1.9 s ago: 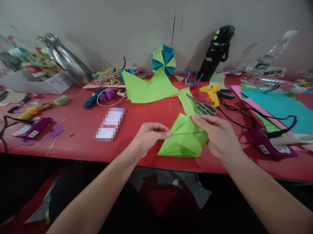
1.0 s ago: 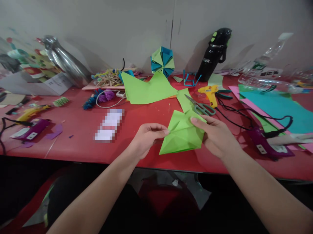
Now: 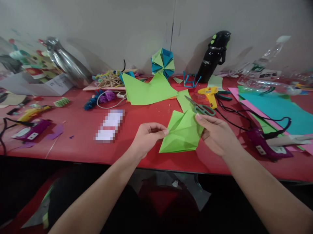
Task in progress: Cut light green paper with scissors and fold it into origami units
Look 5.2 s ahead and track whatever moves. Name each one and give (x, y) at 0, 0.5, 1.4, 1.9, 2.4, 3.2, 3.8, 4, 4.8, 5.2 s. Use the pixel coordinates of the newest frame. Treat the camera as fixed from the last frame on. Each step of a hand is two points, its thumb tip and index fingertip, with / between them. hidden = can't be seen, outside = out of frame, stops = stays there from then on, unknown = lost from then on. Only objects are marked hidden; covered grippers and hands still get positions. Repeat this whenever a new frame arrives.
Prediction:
folded light green origami paper: (182, 133) (180, 142) (181, 147) (177, 141) (180, 139) (175, 141) (176, 141) (173, 139) (176, 136) (175, 136)
left hand: (171, 131)/(167, 132) (170, 137)/(168, 138) (171, 140)/(169, 142) (170, 138)/(167, 139) (169, 135)/(166, 136) (179, 137)/(176, 130) (178, 136)/(174, 132) (176, 134)/(173, 131) (174, 131)/(167, 137) (174, 132)/(164, 138)
right hand: (195, 116)/(194, 115) (188, 128)/(186, 123) (182, 128)/(181, 126) (179, 135)/(179, 132) (183, 124)/(183, 125) (179, 127)/(178, 129) (183, 122)/(180, 123) (180, 127)/(177, 124) (183, 124)/(181, 121) (180, 131)/(179, 125)

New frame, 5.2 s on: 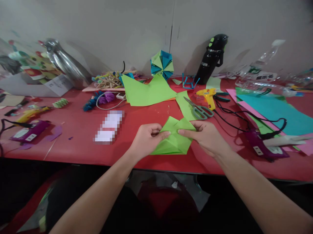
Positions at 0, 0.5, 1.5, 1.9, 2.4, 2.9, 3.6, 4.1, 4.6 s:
folded light green origami paper: (175, 137) (170, 133) (168, 147) (173, 138) (177, 122) (172, 122) (174, 125) (177, 122) (177, 122)
left hand: (173, 133)/(164, 139) (166, 129)/(157, 136) (175, 136)/(170, 133) (170, 133)/(165, 135) (159, 125)/(157, 112) (165, 122)/(167, 120) (171, 130)/(171, 124) (174, 135)/(174, 130) (173, 135)/(173, 131)
right hand: (179, 132)/(179, 126) (191, 125)/(190, 121) (174, 136)/(175, 138) (181, 128)/(180, 128) (196, 126)/(186, 126) (190, 130)/(182, 124) (180, 130)/(177, 123) stops

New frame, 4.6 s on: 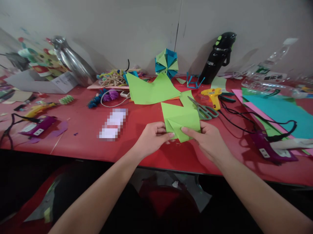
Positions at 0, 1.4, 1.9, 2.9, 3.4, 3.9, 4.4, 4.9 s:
folded light green origami paper: (181, 121) (183, 120) (184, 119) (171, 123) (173, 127) (176, 130) (182, 134) (185, 141)
left hand: (177, 134)/(177, 131) (178, 135)/(176, 135) (180, 135)/(177, 133) (167, 127)/(164, 119) (166, 131)/(164, 122) (171, 137)/(168, 126) (171, 140)/(173, 139) (179, 144)/(174, 132)
right hand: (183, 129)/(183, 123) (184, 127)/(184, 121) (184, 127)/(185, 121) (186, 138)/(185, 139) (191, 141)/(185, 133) (193, 148)/(190, 148) (195, 142)/(194, 122) (197, 132)/(198, 124)

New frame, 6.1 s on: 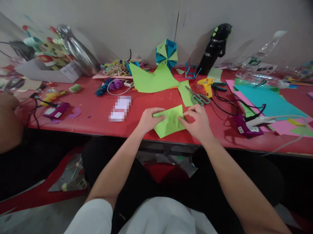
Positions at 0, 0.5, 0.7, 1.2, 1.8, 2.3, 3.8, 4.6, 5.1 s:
folded light green origami paper: (170, 121) (171, 123) (170, 120) (178, 107) (176, 107) (176, 102) (167, 123) (169, 122) (174, 128)
left hand: (166, 117)/(166, 111) (167, 116)/(163, 108) (166, 113)/(159, 105) (168, 112)/(167, 109) (172, 116)/(169, 114) (168, 112)/(166, 109) (165, 114)/(162, 108) (164, 117)/(170, 113) (171, 130)/(178, 110)
right hand: (179, 118)/(183, 119) (176, 121)/(176, 121) (176, 126)/(174, 120) (182, 113)/(182, 111) (177, 116)/(180, 115) (180, 117)/(181, 112) (167, 143)/(164, 131) (172, 131)/(173, 134) (176, 125)/(177, 128)

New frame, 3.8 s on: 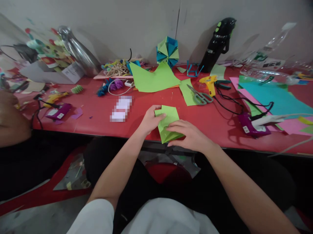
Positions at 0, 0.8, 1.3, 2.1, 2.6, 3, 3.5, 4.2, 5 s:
folded light green origami paper: (169, 123) (170, 122) (176, 129) (178, 132) stops
left hand: (166, 114)/(163, 108) (166, 117)/(171, 113) (172, 131)/(179, 109) unknown
right hand: (169, 143)/(165, 132) (173, 132)/(175, 134) (178, 125)/(179, 128) (178, 123)/(178, 125) (178, 122)/(178, 124) (180, 120)/(180, 121) (180, 120)/(181, 122) (180, 120)/(181, 123) (180, 120)/(182, 120)

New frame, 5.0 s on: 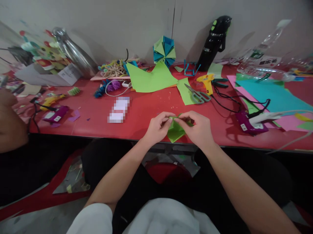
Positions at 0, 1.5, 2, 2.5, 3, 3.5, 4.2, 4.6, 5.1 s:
folded light green origami paper: (176, 130) (182, 128) (179, 125) (171, 114) (175, 120) (176, 117) (171, 116) (165, 113) (182, 121)
left hand: (173, 119)/(174, 117) (173, 126)/(183, 116) (170, 120)/(177, 112) (159, 109)/(162, 106) (165, 112)/(166, 103) (164, 110)/(165, 104) (159, 106)/(160, 102) (155, 105)/(153, 97) (175, 123)/(173, 106)
right hand: (178, 120)/(179, 120) (186, 121)/(187, 121) (183, 122)/(187, 119) (186, 109)/(180, 111) (177, 114)/(175, 113) (176, 116)/(178, 112) (181, 112)/(182, 113) (184, 111)/(186, 104) (187, 115)/(183, 108)

